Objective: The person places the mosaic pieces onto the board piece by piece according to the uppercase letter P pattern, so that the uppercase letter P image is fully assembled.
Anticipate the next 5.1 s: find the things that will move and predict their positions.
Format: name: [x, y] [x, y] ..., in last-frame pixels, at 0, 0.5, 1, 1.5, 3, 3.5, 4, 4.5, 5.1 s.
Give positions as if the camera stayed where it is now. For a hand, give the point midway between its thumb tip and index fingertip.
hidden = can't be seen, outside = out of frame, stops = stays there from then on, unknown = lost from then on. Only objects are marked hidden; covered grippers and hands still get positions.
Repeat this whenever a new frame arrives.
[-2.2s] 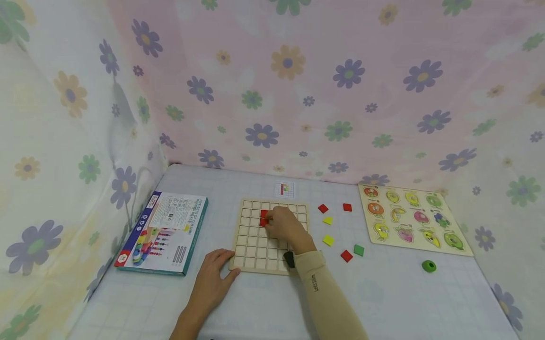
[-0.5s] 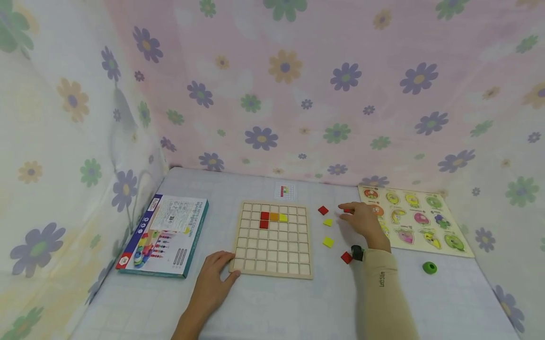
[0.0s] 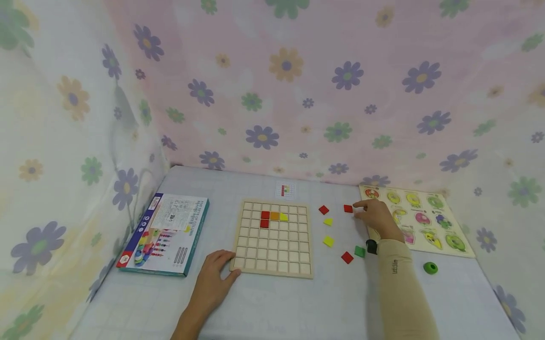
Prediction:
red square tile: [348, 209] [348, 209] [347, 210] [347, 211] [319, 218] [307, 223] [295, 225] [282, 229] [268, 232]
right hand: [359, 212] [357, 211] [355, 213] [355, 215] [327, 221] [314, 227] [302, 229] [288, 233] [276, 235]

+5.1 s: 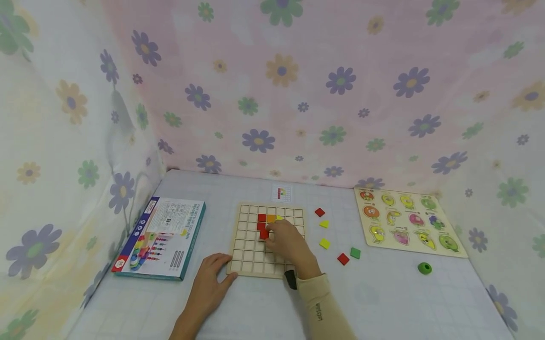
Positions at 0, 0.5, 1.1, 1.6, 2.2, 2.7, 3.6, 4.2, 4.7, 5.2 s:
right hand: [272, 237] [270, 237] [269, 237] [267, 237] [267, 236] [268, 237] [299, 230] [342, 245] [348, 255] [347, 260]

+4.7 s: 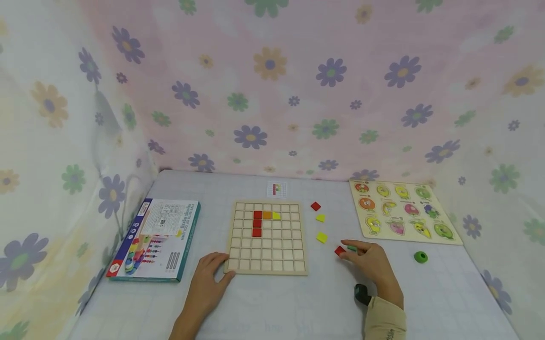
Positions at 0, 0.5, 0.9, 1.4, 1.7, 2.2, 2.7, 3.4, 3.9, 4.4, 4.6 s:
red square tile: [340, 251] [340, 251] [340, 252] [338, 251] [335, 245] [320, 242] [303, 238] [279, 237] [261, 237] [257, 241] [257, 241]
right hand: [345, 249] [344, 253] [345, 254] [344, 253] [339, 248] [325, 245] [306, 241] [283, 241] [265, 239] [261, 243] [261, 244]

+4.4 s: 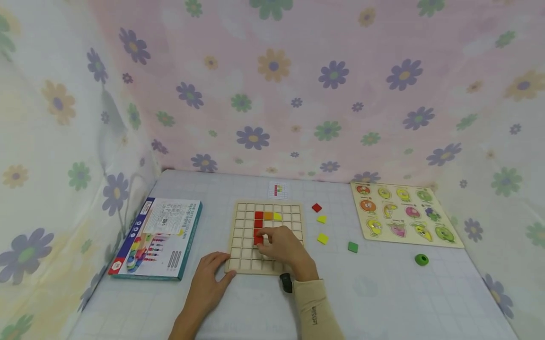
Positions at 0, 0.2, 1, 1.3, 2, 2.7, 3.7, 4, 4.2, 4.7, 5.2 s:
right hand: [262, 243] [262, 244] [261, 244] [261, 245] [260, 244] [258, 243] [275, 227] [296, 215] [308, 209] [326, 206] [324, 209]

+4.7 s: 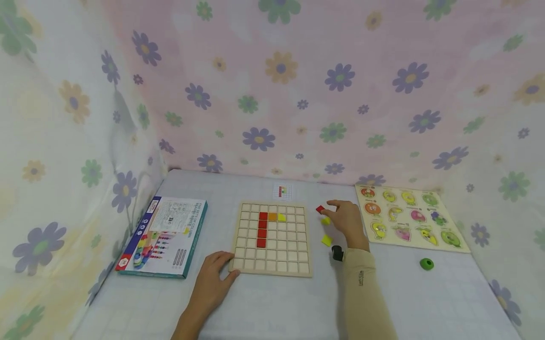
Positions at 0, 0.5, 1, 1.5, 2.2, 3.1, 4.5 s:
red square tile: [321, 210] [321, 209] [320, 210] [318, 210] [306, 219] [288, 228] [265, 246]
right hand: [330, 208] [328, 211] [327, 212] [325, 214] [311, 223] [293, 232] [271, 250]

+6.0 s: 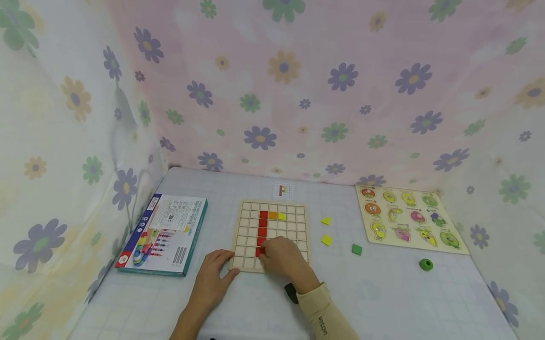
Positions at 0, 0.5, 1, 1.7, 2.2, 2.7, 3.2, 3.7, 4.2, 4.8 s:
green square tile: [357, 249] [357, 249] [357, 249] [357, 249] [357, 249] [357, 249] [357, 249] [356, 248] [355, 245] [338, 237]
right hand: [267, 258] [270, 257] [265, 255] [292, 239] [344, 236] [367, 246] [364, 251] [364, 253] [363, 249] [346, 241]

